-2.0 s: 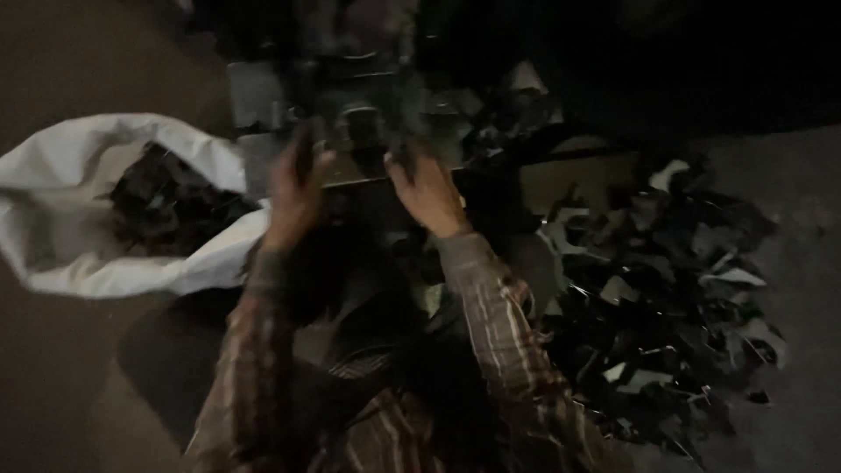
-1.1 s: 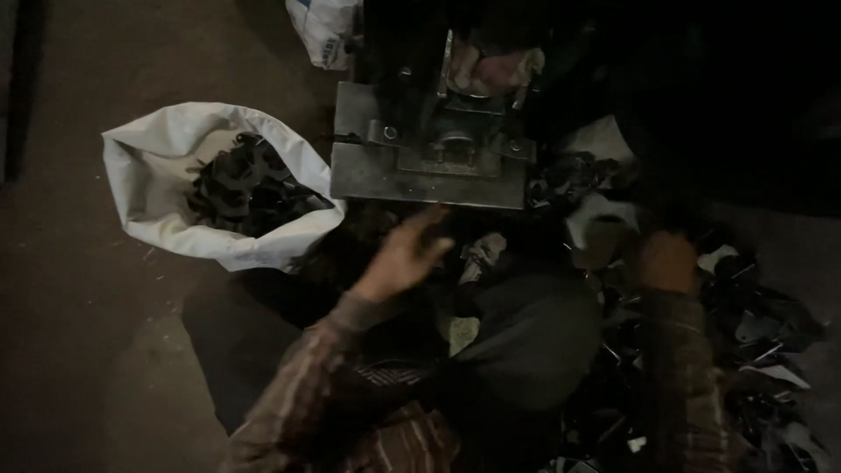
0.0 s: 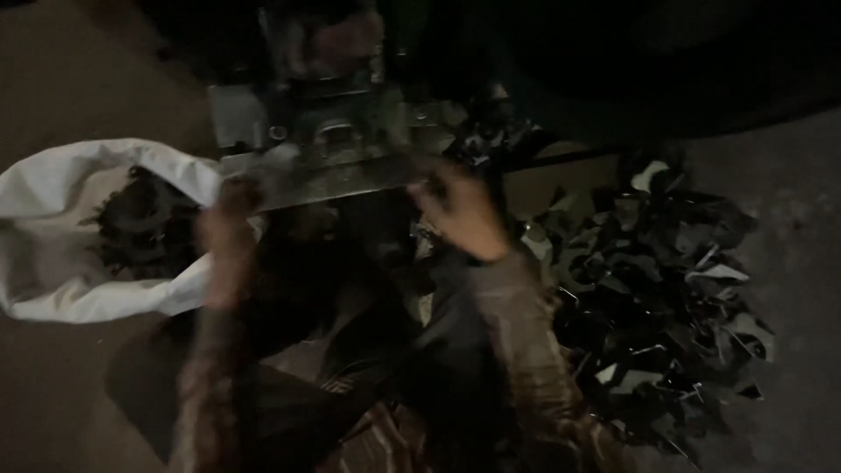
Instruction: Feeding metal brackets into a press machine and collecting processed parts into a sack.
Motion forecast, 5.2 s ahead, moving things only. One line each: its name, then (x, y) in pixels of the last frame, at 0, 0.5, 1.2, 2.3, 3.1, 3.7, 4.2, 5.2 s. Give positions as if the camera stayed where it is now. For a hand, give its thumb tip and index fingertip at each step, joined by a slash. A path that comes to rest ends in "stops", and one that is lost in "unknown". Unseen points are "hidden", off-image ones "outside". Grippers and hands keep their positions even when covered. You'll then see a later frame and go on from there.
notched metal bracket: (263, 168) (157, 198) hidden hidden hidden hidden hidden hidden
notched metal bracket: hidden (569, 197) (329, 147) (79, 180) hidden hidden hidden hidden
notched metal bracket: hidden hidden hidden hidden (381, 181) (342, 157) (344, 143) (144, 226)
left hand: (243, 207)/(237, 188) (224, 219)/(218, 200) (307, 181)/(289, 152) (124, 219)/(86, 195) (375, 217)/(379, 224) (324, 194)/(299, 163) (322, 168)/(285, 130) (307, 244)/(301, 216)
right hand: (424, 183)/(429, 152) (566, 222)/(575, 213) (368, 167)/(386, 150) (546, 207)/(553, 209) (384, 236)/(382, 224) (370, 195)/(390, 166) (369, 176)/(381, 147) (583, 222)/(591, 221)

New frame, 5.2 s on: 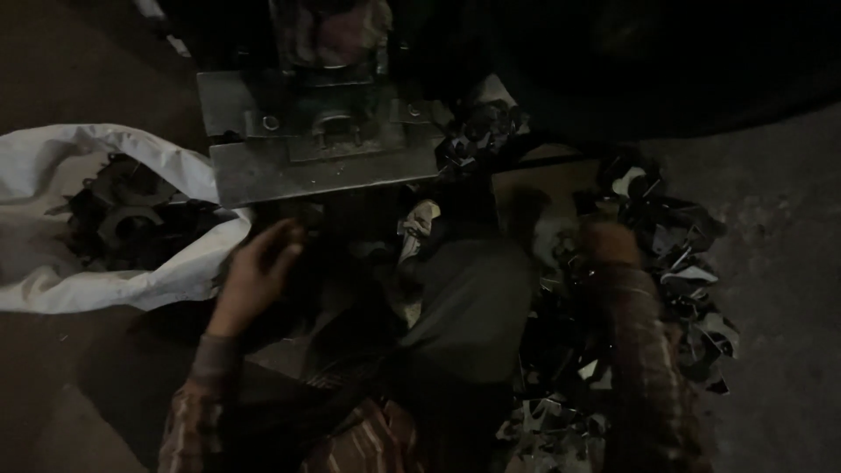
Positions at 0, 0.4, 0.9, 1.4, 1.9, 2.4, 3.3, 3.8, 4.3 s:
notched metal bracket: (559, 230) (395, 159) (340, 149) (257, 183) hidden hidden hidden hidden hidden
notched metal bracket: hidden hidden hidden hidden (570, 229) (371, 197) (332, 152) (243, 186) (152, 225)
left hand: (299, 247)/(294, 218) (382, 211)/(360, 173) (316, 176)/(288, 138) (216, 204)/(222, 181) (230, 228)/(225, 204) (342, 212)/(335, 187) (306, 177)/(278, 144) (239, 209)/(237, 193) (168, 236)/(147, 218)
right hand: (573, 232)/(580, 231) (423, 184)/(442, 191) (365, 181)/(381, 171) (409, 194)/(417, 158) (571, 234)/(593, 251) (383, 190)/(384, 172) (354, 168)/(366, 142) (343, 218)/(339, 179) (559, 236)/(572, 239)

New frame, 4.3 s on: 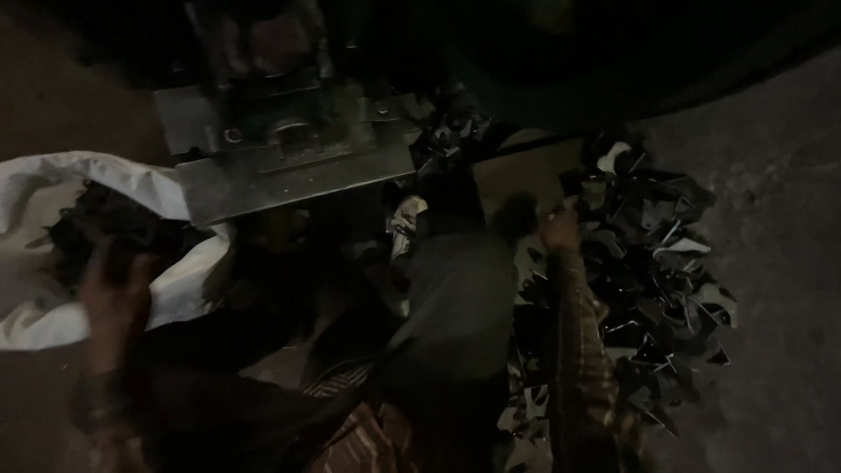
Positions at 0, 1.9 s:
notched metal bracket: (560, 210) (125, 220)
left hand: (143, 258)/(119, 243) (133, 223)/(102, 196)
right hand: (544, 217)/(558, 219) (560, 212)/(562, 205)

